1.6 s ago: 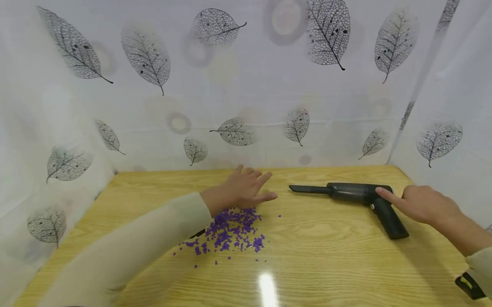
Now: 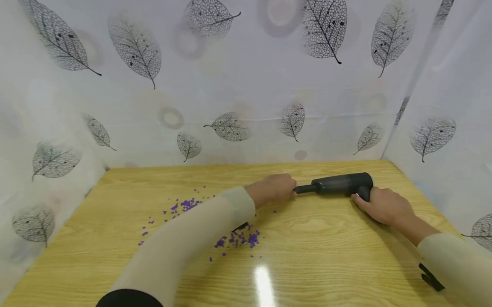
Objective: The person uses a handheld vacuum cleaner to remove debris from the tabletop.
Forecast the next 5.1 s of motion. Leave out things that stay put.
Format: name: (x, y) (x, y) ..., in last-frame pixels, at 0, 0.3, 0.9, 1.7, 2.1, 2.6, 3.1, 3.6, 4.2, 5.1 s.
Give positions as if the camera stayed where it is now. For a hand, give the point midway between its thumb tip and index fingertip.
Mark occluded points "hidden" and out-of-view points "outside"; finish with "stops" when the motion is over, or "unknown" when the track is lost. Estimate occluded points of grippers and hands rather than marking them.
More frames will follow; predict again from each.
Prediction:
black handheld vacuum cleaner: (342, 184) (338, 183) (328, 182) (312, 171) (319, 168) (338, 178) (345, 184) (348, 187) (342, 187) (331, 190)
left hand: (293, 196) (290, 196) (279, 196) (259, 186) (265, 190) (283, 199) (287, 204) (292, 208) (288, 209) (278, 217)
right hand: (363, 201) (360, 198) (348, 198) (328, 189) (333, 181) (346, 189) (356, 198) (361, 202) (356, 199) (346, 202)

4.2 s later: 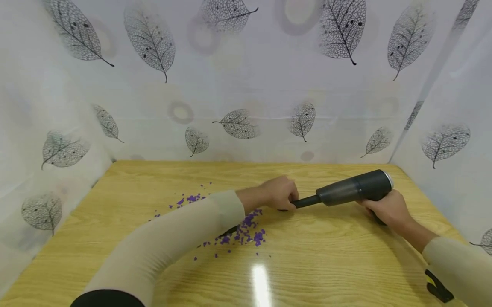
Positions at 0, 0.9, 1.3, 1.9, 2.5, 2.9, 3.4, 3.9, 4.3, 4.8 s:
black handheld vacuum cleaner: (351, 189) (340, 192) (334, 196) (330, 196) (329, 197) (331, 199) (334, 204) (335, 208) (337, 210) (336, 214)
left hand: (295, 209) (285, 217) (278, 226) (272, 230) (273, 234) (273, 240) (277, 248) (281, 249) (283, 248) (280, 239)
right hand: (365, 203) (354, 205) (349, 207) (345, 206) (345, 206) (346, 207) (349, 210) (349, 211) (351, 211) (351, 216)

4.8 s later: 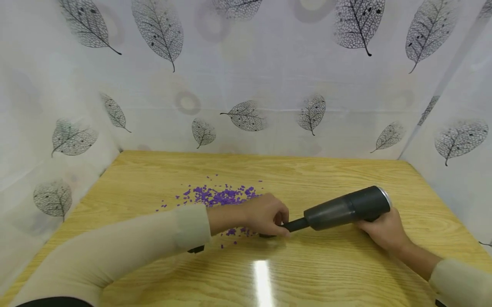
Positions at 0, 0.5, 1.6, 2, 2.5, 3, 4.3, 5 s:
black handheld vacuum cleaner: (344, 210) (340, 206) (341, 193) (336, 185) (334, 178) (330, 170) stops
left hand: (286, 233) (281, 220) (279, 201) (276, 198) (275, 191) (272, 180) (270, 184) (271, 187)
right hand: (358, 212) (355, 209) (355, 197) (348, 190) (346, 183) (342, 177) (340, 178) (341, 182)

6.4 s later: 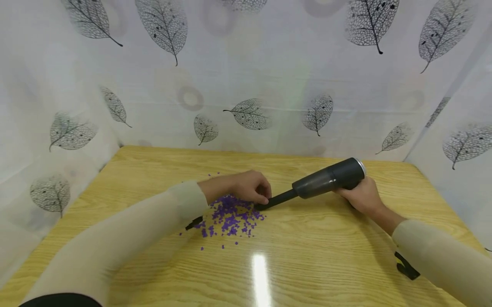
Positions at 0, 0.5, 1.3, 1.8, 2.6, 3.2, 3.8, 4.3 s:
black handheld vacuum cleaner: (327, 179) (327, 182) (319, 191) (314, 196) (291, 203) (281, 207) (317, 210) (326, 201)
left hand: (268, 202) (269, 208) (260, 219) (254, 226) (230, 235) (219, 238) (252, 233) (264, 217)
right hand: (339, 184) (339, 187) (332, 194) (326, 195) (305, 203) (295, 208) (331, 212) (342, 205)

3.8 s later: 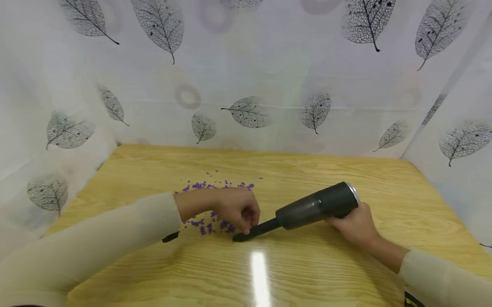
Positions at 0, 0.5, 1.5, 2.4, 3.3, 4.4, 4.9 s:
black handheld vacuum cleaner: (314, 207) (324, 198) (323, 181) (318, 173) (325, 166) (330, 178) (329, 186)
left hand: (250, 231) (262, 215) (263, 192) (261, 184) (268, 173) (269, 205) (272, 221)
right hand: (328, 209) (339, 202) (336, 187) (331, 180) (337, 176) (346, 190) (343, 196)

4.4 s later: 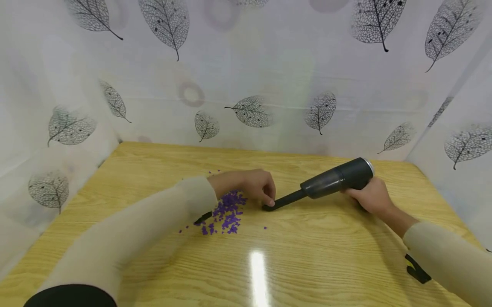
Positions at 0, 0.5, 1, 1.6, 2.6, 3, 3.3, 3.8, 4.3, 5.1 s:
black handheld vacuum cleaner: (334, 180) (333, 188) (331, 181) (326, 173) (314, 167) (311, 168) (307, 169) (297, 171) (300, 171) (311, 172)
left hand: (272, 205) (274, 222) (272, 202) (262, 185) (254, 182) (251, 185) (247, 189) (237, 195) (239, 193) (252, 193)
right hand: (349, 192) (347, 198) (344, 193) (338, 186) (327, 178) (325, 179) (321, 180) (311, 181) (313, 180) (325, 182)

